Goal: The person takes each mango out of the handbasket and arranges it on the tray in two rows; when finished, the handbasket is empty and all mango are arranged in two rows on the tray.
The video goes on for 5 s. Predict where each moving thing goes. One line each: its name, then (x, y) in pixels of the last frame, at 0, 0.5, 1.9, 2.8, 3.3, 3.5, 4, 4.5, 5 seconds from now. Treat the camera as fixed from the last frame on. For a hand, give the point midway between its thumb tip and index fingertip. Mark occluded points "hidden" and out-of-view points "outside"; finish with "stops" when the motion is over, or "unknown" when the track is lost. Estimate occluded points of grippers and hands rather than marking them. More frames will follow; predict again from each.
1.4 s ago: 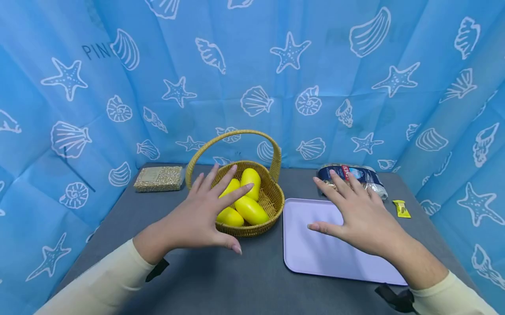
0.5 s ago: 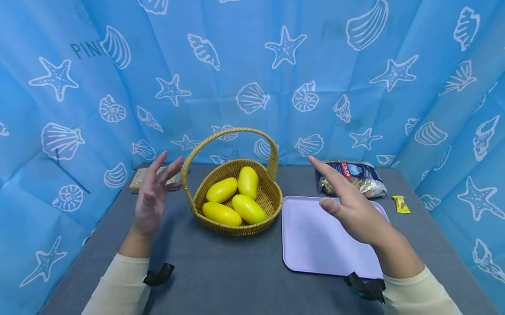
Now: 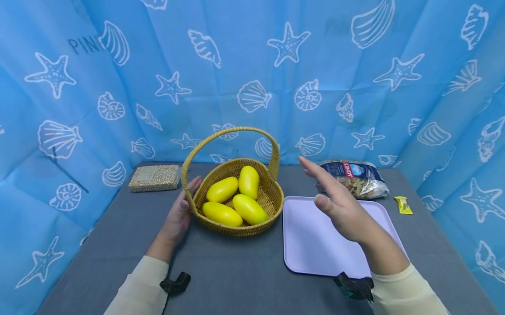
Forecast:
yellow mango: (250, 209) (250, 209) (245, 208) (247, 196) (266, 197) (276, 201) (304, 204) (320, 212) (322, 213)
left hand: (197, 186) (212, 196) stops
right hand: (310, 172) (298, 165) (244, 206) (250, 188) (275, 189) (285, 193) (315, 197) (329, 203) (328, 204)

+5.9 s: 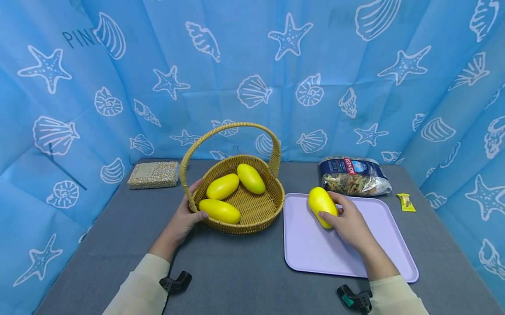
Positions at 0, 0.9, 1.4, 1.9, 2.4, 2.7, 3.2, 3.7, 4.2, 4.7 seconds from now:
yellow mango: (219, 211) (219, 211) (219, 211) (219, 211) (219, 211) (219, 211) (219, 211) (220, 210) (221, 207) (224, 198)
right hand: (329, 202) (337, 195) (344, 182) (328, 175) (298, 177) (272, 177) (236, 180) (222, 204) (225, 202) (230, 194)

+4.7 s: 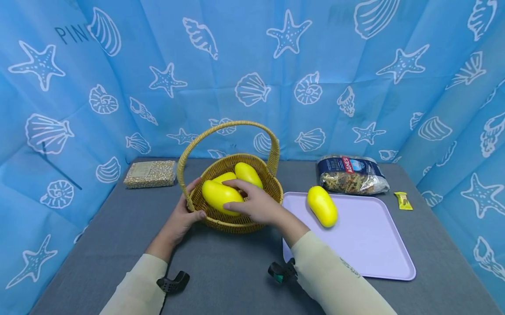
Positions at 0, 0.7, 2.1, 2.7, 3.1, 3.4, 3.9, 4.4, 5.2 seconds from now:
yellow mango: (223, 198) (250, 200) (342, 193) (366, 194) (366, 203) (365, 206) stops
right hand: (228, 194) (258, 198) (352, 192) (375, 192) (375, 200) (375, 202) (373, 203) (377, 202) (379, 202)

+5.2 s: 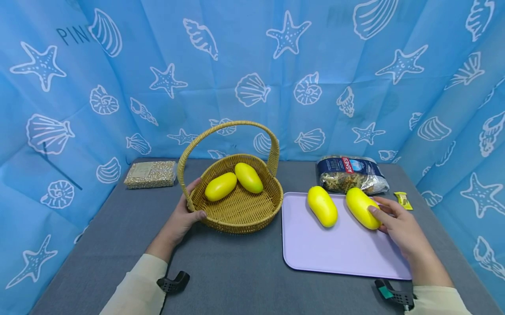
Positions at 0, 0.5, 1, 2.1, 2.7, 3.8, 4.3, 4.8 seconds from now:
yellow mango: (249, 178) (249, 178) (249, 178) (249, 178) (249, 178) (245, 175) (242, 177) (238, 173)
right hand: (379, 202) (391, 199) (395, 186) (325, 187) (287, 167) (245, 170) (247, 176) (243, 171)

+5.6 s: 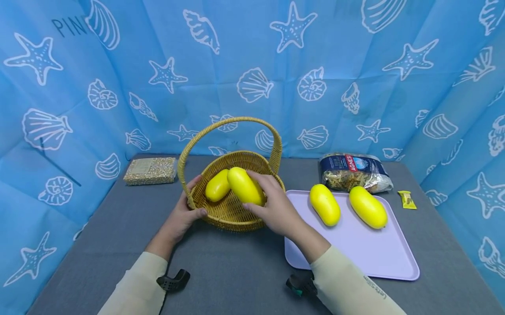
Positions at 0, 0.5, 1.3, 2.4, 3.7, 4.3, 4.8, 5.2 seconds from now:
yellow mango: (246, 188) (268, 203) (314, 230) (330, 246) stops
right hand: (250, 188) (272, 203) (316, 231) (332, 245) (337, 239) (361, 208) (348, 184) (323, 173)

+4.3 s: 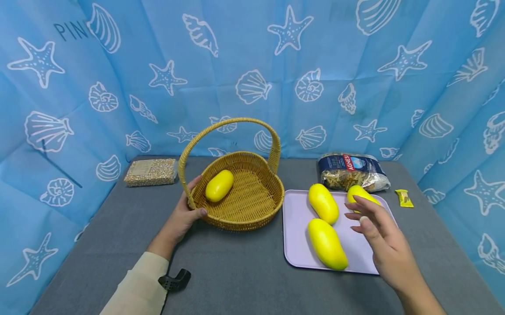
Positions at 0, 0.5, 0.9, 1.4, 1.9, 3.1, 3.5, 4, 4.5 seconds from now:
yellow mango: (219, 186) (219, 186) (219, 186) (219, 186) (219, 186) (213, 197) (210, 195) (211, 196) (214, 194)
right hand: (358, 206) (345, 183) (321, 172) (281, 168) (249, 162) (219, 187) stops

